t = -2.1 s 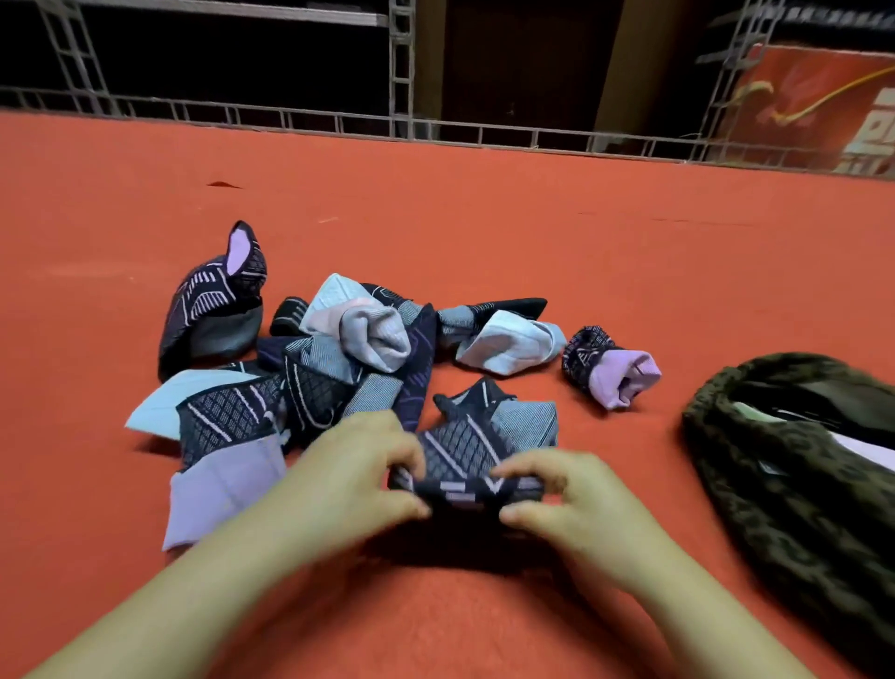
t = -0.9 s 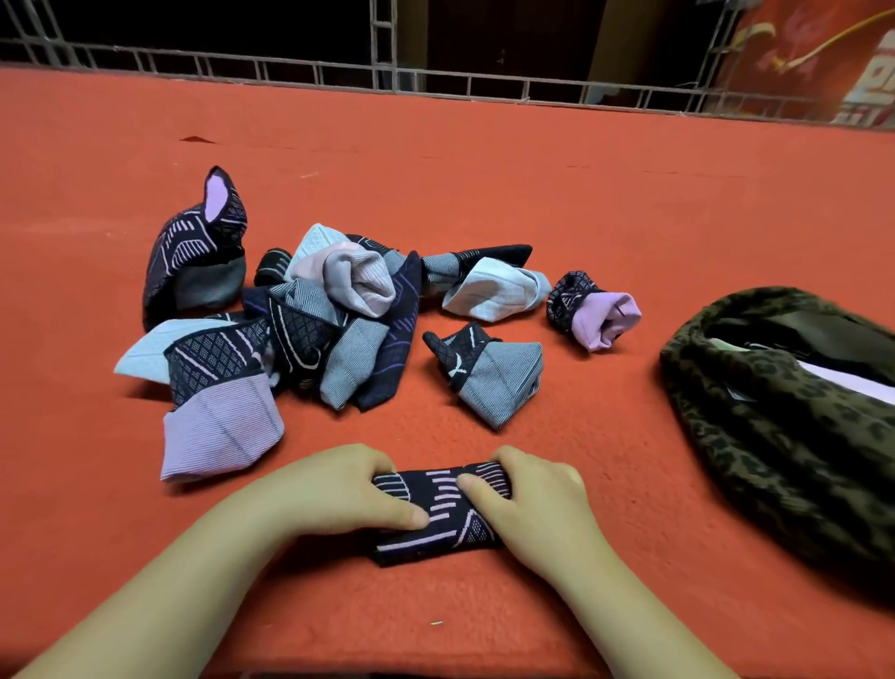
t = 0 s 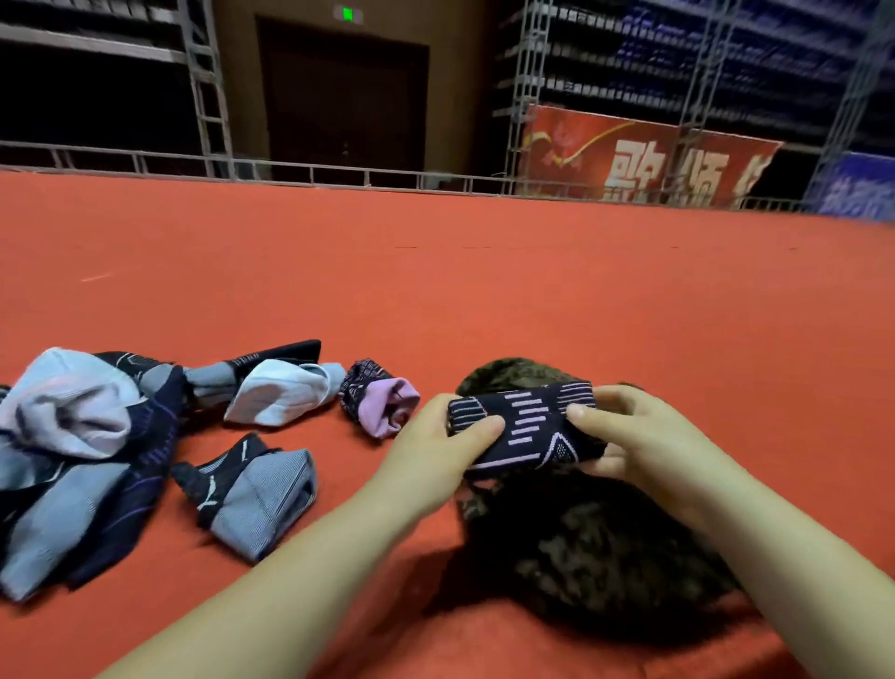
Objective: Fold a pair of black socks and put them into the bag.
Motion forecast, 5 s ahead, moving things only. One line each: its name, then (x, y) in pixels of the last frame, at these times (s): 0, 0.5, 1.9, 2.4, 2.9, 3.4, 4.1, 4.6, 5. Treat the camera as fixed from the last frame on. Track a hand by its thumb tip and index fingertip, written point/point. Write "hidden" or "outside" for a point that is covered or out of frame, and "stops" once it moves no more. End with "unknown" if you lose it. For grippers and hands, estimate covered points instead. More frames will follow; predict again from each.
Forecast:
black sock with lilac stripes: (526, 427) (555, 386) (535, 404) stops
black sock with white pattern and grey lining: (252, 493) (252, 493) (252, 493) (252, 493) (245, 506) (231, 568) (241, 496) (209, 525) (198, 512)
left hand: (502, 418)/(490, 416) (536, 372)/(543, 375) (481, 390)/(494, 390) (261, 469)/(273, 468) (246, 520)/(241, 469) (172, 530)/(235, 505) (137, 457)/(142, 501) (144, 460)/(148, 495) (131, 469)/(126, 476)
right hand: (561, 411)/(559, 401) (572, 372)/(562, 382) (536, 371)/(541, 406) (310, 462)/(320, 476) (279, 449)/(267, 484) (255, 469)/(265, 506) (322, 440)/(309, 462) (209, 533)/(232, 489) (227, 500)/(241, 510)

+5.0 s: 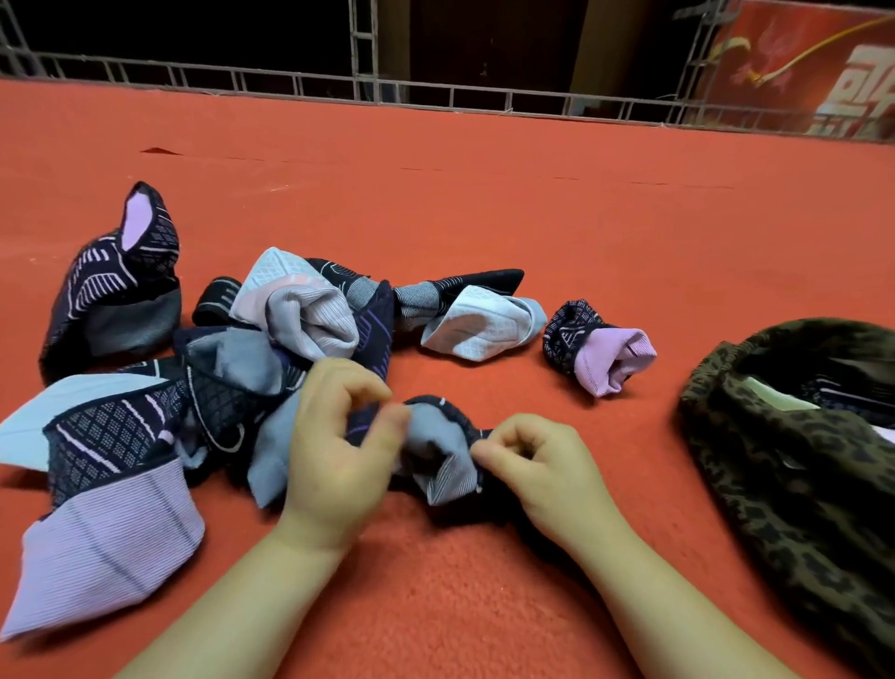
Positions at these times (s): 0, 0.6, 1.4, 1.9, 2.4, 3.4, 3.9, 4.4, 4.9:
black sock with white pattern and grey lining: (445, 455) (499, 471) (503, 515) (509, 491) (445, 521) (476, 489) (496, 365) (493, 465) (480, 475)
left hand: (400, 396)/(397, 404) (465, 448)/(451, 453) (396, 381)/(395, 346) (402, 382)/(410, 382) (328, 369)/(364, 400) (451, 439)/(407, 344) (444, 411)/(456, 341) (444, 476)/(448, 464) (425, 439)/(416, 447)
right hand: (464, 444)/(486, 462) (489, 449)/(480, 461) (510, 499)/(476, 482) (515, 457)/(470, 458) (513, 459)/(466, 467) (521, 416)/(520, 375) (527, 411)/(525, 348) (533, 498)/(536, 479) (533, 430)/(544, 439)

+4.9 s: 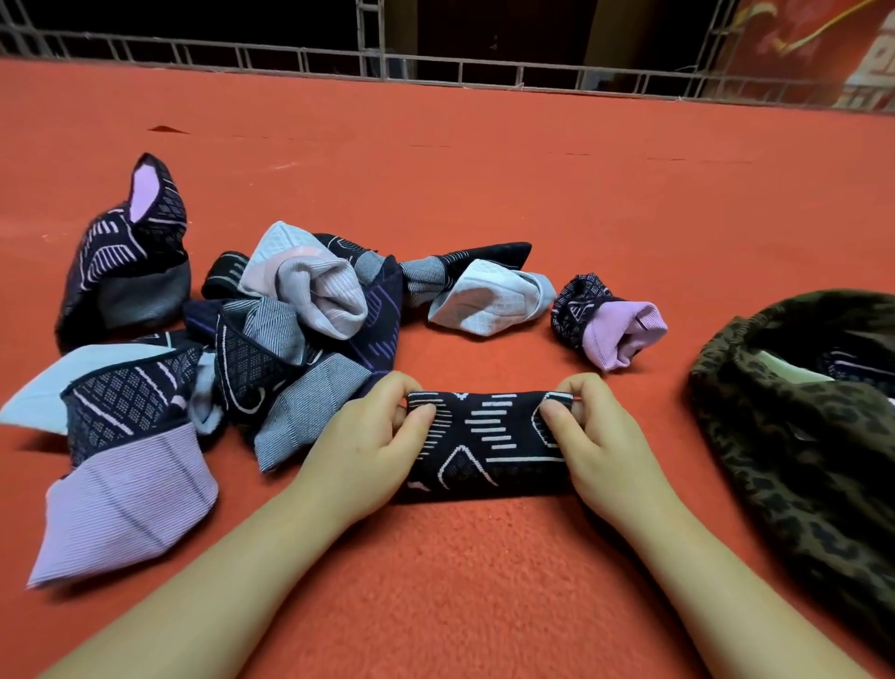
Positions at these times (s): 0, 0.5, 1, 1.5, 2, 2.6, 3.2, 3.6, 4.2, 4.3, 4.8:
black sock with white pattern and grey lining: (485, 442) (479, 469) (550, 446) (859, 376) (836, 392) (840, 345) (819, 361) (828, 372) (826, 380) (825, 376) (868, 362)
left hand: (431, 407)/(422, 416) (459, 471)/(434, 455) (557, 422)/(533, 384) outside (891, 380)/outside outside (868, 336)/(863, 284) (884, 327)/(864, 294) (860, 351)/(843, 342) (871, 351)/(857, 358) (578, 354)/(594, 363)
right hand: (539, 400)/(549, 409) (508, 428)/(522, 430) (660, 419)/(689, 372) outside outside outside outside outside outside outside (634, 377)/(623, 380)

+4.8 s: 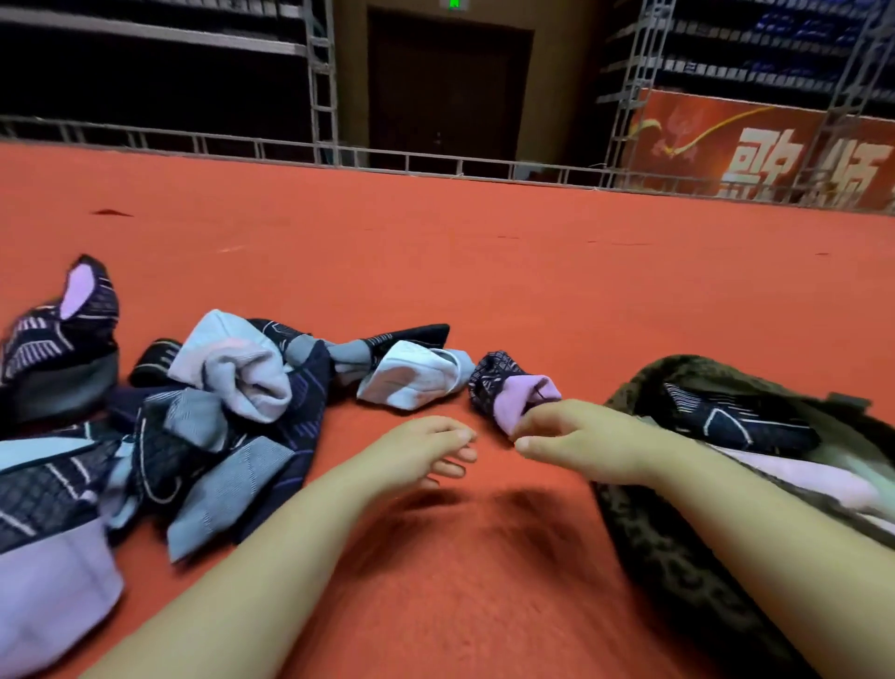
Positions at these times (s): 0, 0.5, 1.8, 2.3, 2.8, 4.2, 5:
black patterned sock with pink lining: (512, 393) (507, 394) (412, 479) (409, 451) (425, 444) (408, 485) (435, 452)
left hand: (469, 427)/(484, 434) (391, 435)/(401, 435) (401, 457)/(383, 461) (312, 390)/(318, 415) (358, 419)/(336, 434) (385, 423)/(369, 448) (415, 466)/(382, 387)
right hand: (512, 444)/(509, 447) (502, 391)/(545, 364) (425, 440)/(417, 440) (457, 413)/(447, 420) (478, 405)/(462, 406) (442, 430)/(417, 478) (475, 403)/(443, 432)

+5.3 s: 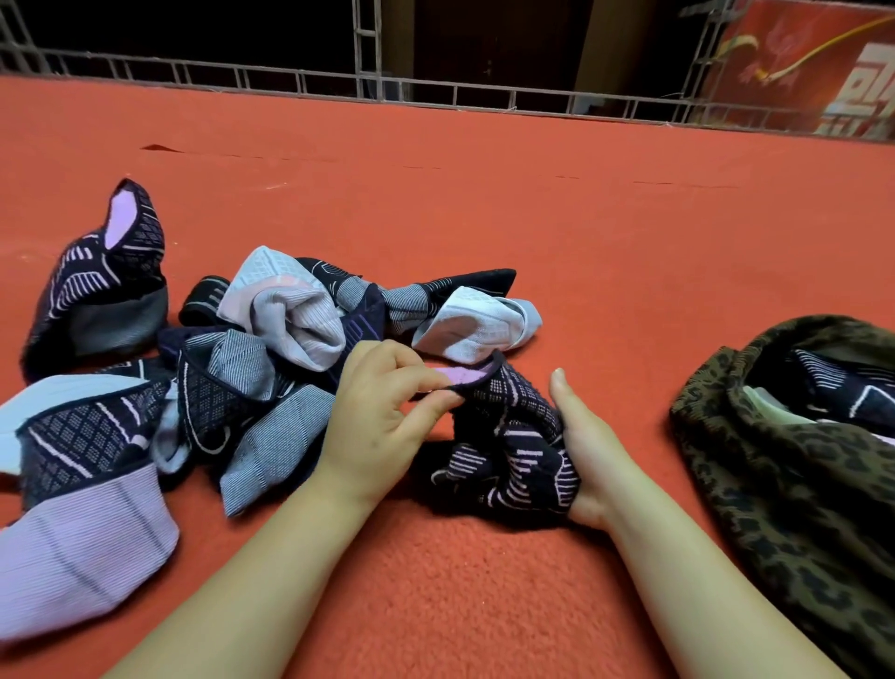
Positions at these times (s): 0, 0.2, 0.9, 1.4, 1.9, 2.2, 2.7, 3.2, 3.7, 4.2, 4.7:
black patterned sock with pink lining: (503, 438) (494, 446) (520, 468) (503, 489) (484, 469) (480, 441) (475, 433) (474, 428) (489, 467) (494, 479) (545, 480)
left hand: (454, 382)/(453, 378) (420, 354)/(432, 381) (380, 332)/(378, 315) (380, 330)/(382, 326) (461, 413)/(432, 328) (448, 391)/(456, 321) (453, 469)/(469, 393) (437, 446)/(435, 438) (471, 500)/(460, 435) (473, 448)/(440, 457) (519, 451)/(493, 422)
right hand: (541, 371)/(489, 407) (538, 380)/(479, 429) (536, 395)/(503, 398) (503, 449)/(494, 413) (538, 381)/(550, 370) (524, 390)/(524, 349) (514, 480)/(506, 428) (515, 468)/(505, 412) (524, 433)/(541, 434) (535, 427)/(558, 452) (567, 432)/(593, 436)

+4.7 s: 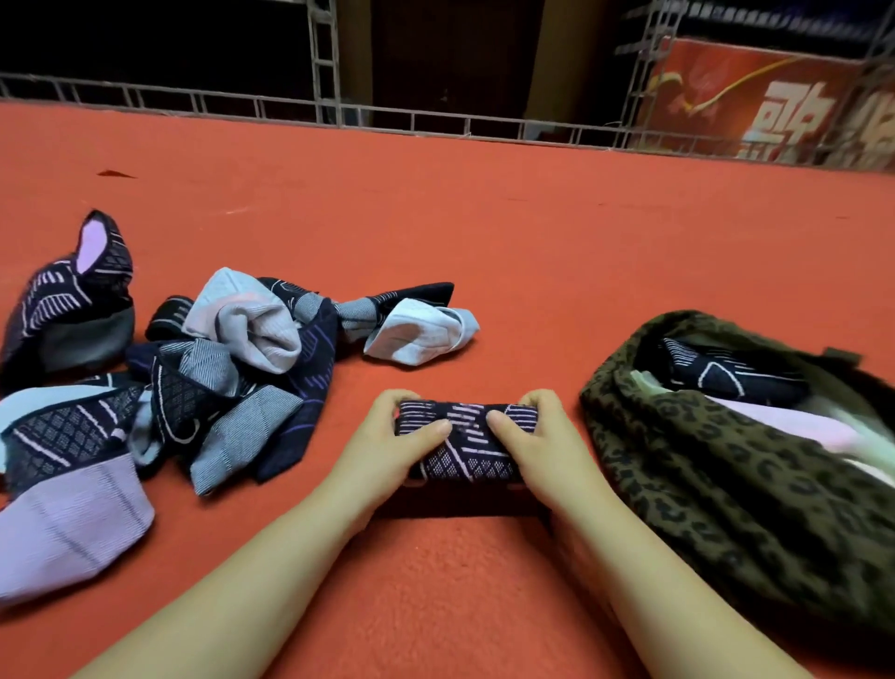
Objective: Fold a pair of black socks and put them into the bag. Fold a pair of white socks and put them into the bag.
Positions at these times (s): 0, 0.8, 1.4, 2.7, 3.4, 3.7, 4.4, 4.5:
black patterned sock with pink lining: (466, 441) (819, 382) (783, 408) (674, 392) stops
white sock: (420, 332) (420, 332) (420, 332) (420, 332) (418, 329) (408, 357) (413, 448) (409, 450)
left hand: (453, 426)/(432, 405) (751, 349)/(740, 325) (743, 386)/(728, 372) (461, 395)/(473, 424) (377, 378)/(390, 385) (380, 381)/(391, 361) (398, 433)/(388, 433) (391, 421)/(380, 426)
right hand: (491, 409)/(513, 412) (833, 383)/(844, 390) (805, 383)/(797, 408) (496, 369)/(504, 400) (451, 292)/(448, 316) (440, 359)/(429, 360) (429, 403)/(422, 375) (424, 427)/(426, 420)

